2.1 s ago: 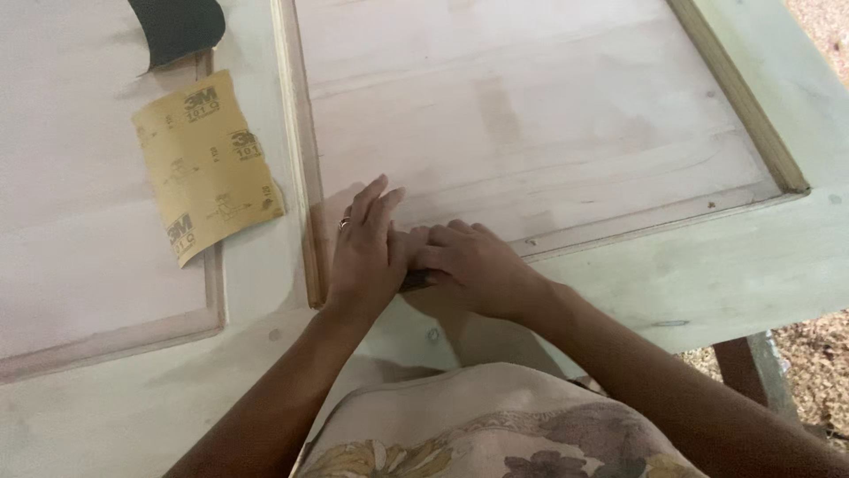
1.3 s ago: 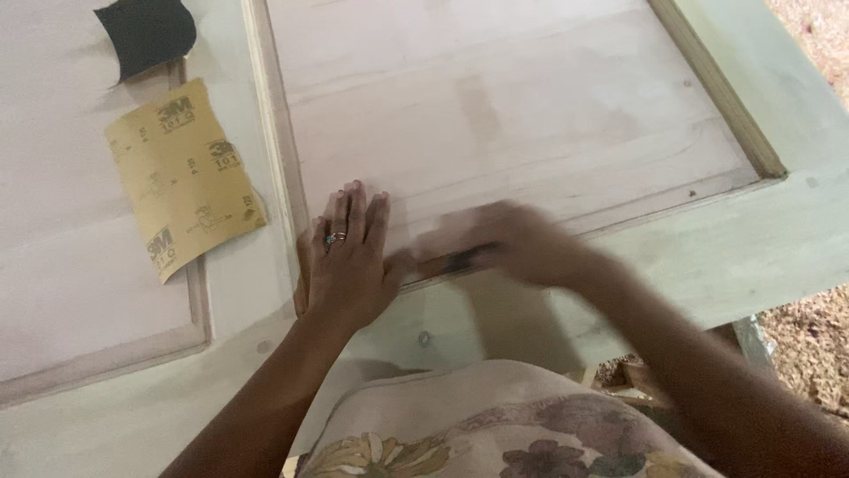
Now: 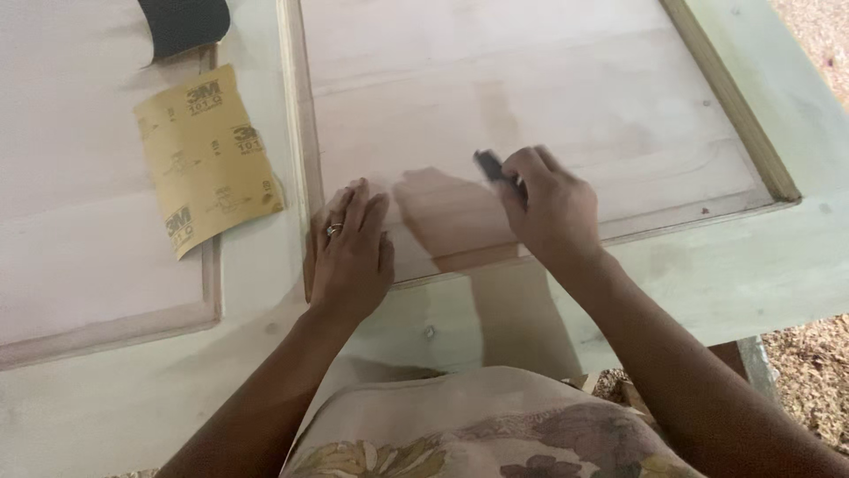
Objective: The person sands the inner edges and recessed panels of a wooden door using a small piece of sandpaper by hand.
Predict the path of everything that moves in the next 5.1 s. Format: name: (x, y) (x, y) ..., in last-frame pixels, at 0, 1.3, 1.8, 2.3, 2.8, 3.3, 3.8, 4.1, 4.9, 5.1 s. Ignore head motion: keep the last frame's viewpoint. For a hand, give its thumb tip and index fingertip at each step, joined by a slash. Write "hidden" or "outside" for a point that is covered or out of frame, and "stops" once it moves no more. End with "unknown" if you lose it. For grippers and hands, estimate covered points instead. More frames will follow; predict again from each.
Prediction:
small folded dark sandpaper: (496, 170) (436, 141) (388, 136) (409, 162) (466, 143) (508, 138) (459, 160) (523, 143) (442, 144) (457, 148)
left hand: (385, 237)/(380, 197) (401, 224)/(381, 185) (409, 220)/(381, 174) (387, 241)/(356, 199) (387, 246)/(354, 200) (394, 233)/(364, 191) (411, 229)/(373, 186) (409, 230)/(372, 186) (365, 244)/(332, 209) (359, 252)/(327, 214)
right hand: (492, 191)/(497, 187) (459, 136)/(447, 126) (396, 166)/(396, 166) (427, 218)/(421, 160) (457, 191)/(455, 157) (512, 170)/(510, 127) (475, 197)/(472, 157) (534, 177)/(512, 152) (462, 180)/(447, 144) (484, 192)/(466, 142)

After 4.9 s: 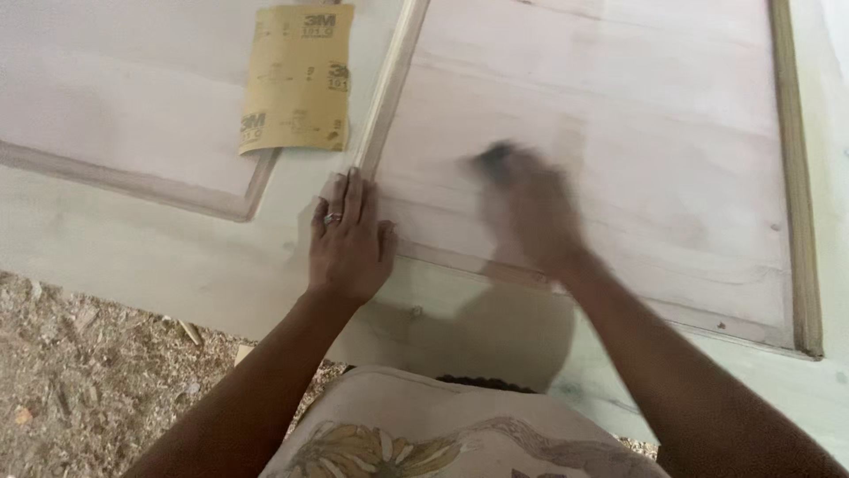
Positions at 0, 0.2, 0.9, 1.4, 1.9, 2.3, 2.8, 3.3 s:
small folded dark sandpaper: (495, 159) (508, 168) (382, 246) (357, 217) (302, 187) (295, 150) (367, 121) (287, 183)
left hand: (391, 223)/(373, 179) (382, 228)/(367, 182) (362, 217)/(350, 180) (297, 205)/(270, 169) (273, 202)/(268, 162) (264, 191)/(256, 162) (279, 209)/(261, 178) (263, 198)/(256, 182)
right hand: (500, 199)/(500, 160) (516, 218)/(517, 166) (398, 296)/(379, 256) (370, 233)/(362, 205) (315, 215)/(299, 184) (301, 194)/(291, 157) (369, 187)/(361, 127) (297, 228)/(284, 185)

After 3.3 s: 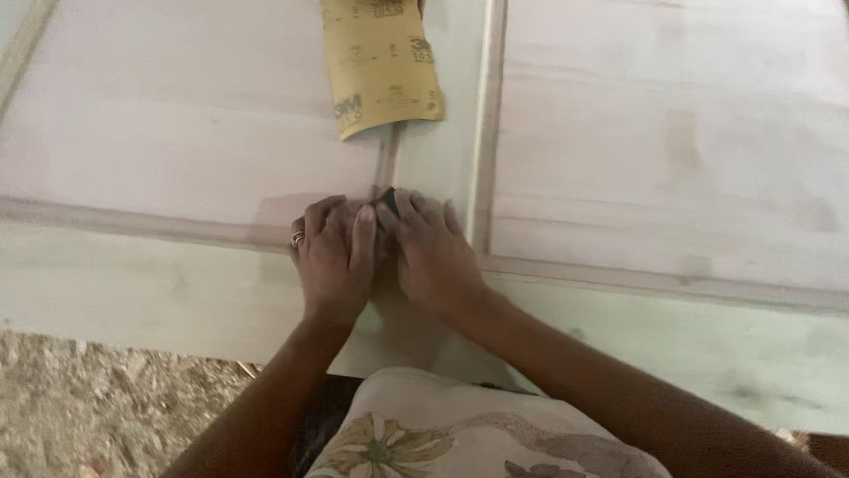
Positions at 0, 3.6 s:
small folded dark sandpaper: (387, 204) (363, 205)
left hand: (370, 221)/(357, 205) (359, 240)/(354, 200)

